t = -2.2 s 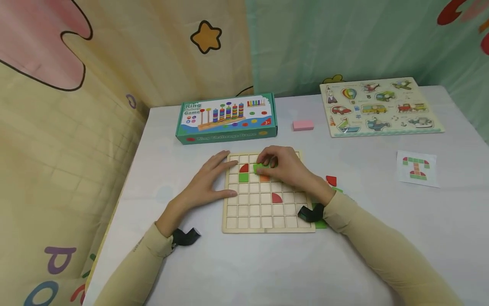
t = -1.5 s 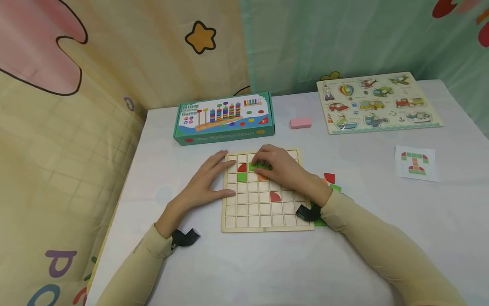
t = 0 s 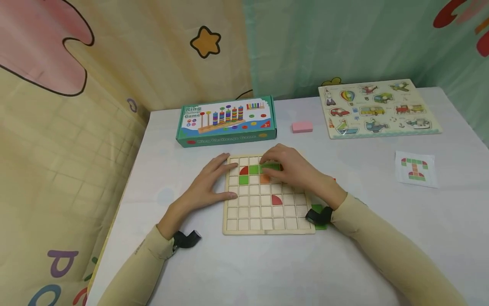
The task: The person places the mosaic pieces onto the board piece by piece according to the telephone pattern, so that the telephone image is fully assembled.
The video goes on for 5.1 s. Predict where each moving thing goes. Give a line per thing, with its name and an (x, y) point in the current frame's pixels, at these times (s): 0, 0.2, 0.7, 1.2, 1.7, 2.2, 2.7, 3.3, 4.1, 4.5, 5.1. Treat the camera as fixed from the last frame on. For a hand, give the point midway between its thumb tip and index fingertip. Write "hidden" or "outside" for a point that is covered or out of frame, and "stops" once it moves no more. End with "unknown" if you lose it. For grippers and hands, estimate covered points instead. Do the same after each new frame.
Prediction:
red quarter-circle tile: (330, 181) (330, 181) (330, 181) (331, 180) (321, 177) (260, 193) (254, 201) stops
right hand: (261, 169) (284, 166) (320, 179) (326, 183) (314, 179) (258, 192) (251, 200) (252, 202) (314, 186) (317, 190) (316, 190)

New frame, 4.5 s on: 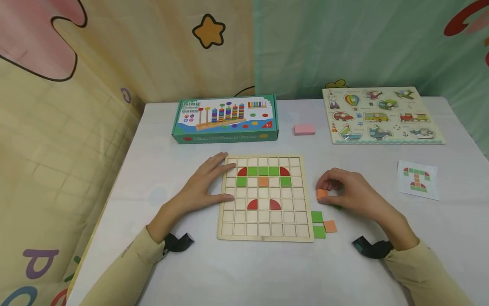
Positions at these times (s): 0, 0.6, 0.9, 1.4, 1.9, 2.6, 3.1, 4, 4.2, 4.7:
orange square tile: (322, 195) (320, 195) (313, 187) (264, 184) (259, 189) (262, 192) stops
right hand: (318, 196) (317, 197) (310, 187) (261, 181) (256, 188) (261, 191) (261, 194) (313, 190) (326, 198) (327, 204)

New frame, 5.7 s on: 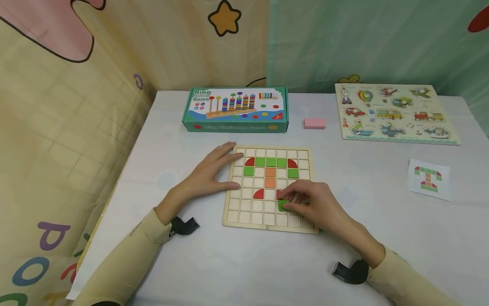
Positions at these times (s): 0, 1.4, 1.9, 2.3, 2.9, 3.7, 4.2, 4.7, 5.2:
green square tile: (323, 210) (323, 210) (323, 210) (323, 210) (301, 194) (269, 194) (267, 200) (268, 206) (268, 206)
right hand: (281, 204) (289, 211) (321, 203) (323, 212) (302, 193) (269, 195) (267, 200) (267, 206) (264, 209)

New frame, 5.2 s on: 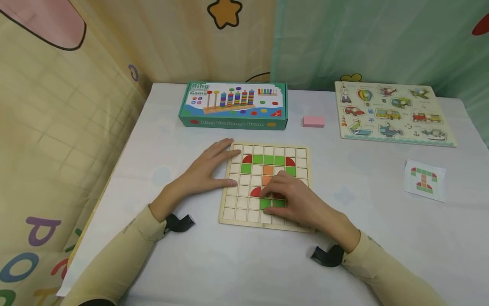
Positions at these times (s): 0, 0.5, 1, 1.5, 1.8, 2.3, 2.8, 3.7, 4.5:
orange square tile: (333, 220) (333, 220) (333, 220) (333, 220) (332, 219) (331, 209) (295, 183) (268, 193) (266, 192)
right hand: (261, 208) (261, 207) (276, 199) (318, 207) (328, 220) (328, 213) (297, 183) (269, 191) (268, 193)

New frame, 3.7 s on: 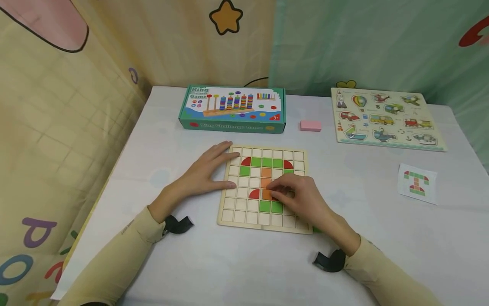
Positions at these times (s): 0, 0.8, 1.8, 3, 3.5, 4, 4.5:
green square tile: (316, 229) (316, 229) (316, 229) (316, 229) (320, 228) (277, 207) (251, 205)
right hand: (267, 193) (267, 195) (268, 189) (316, 228) (318, 230) (276, 206) (249, 204)

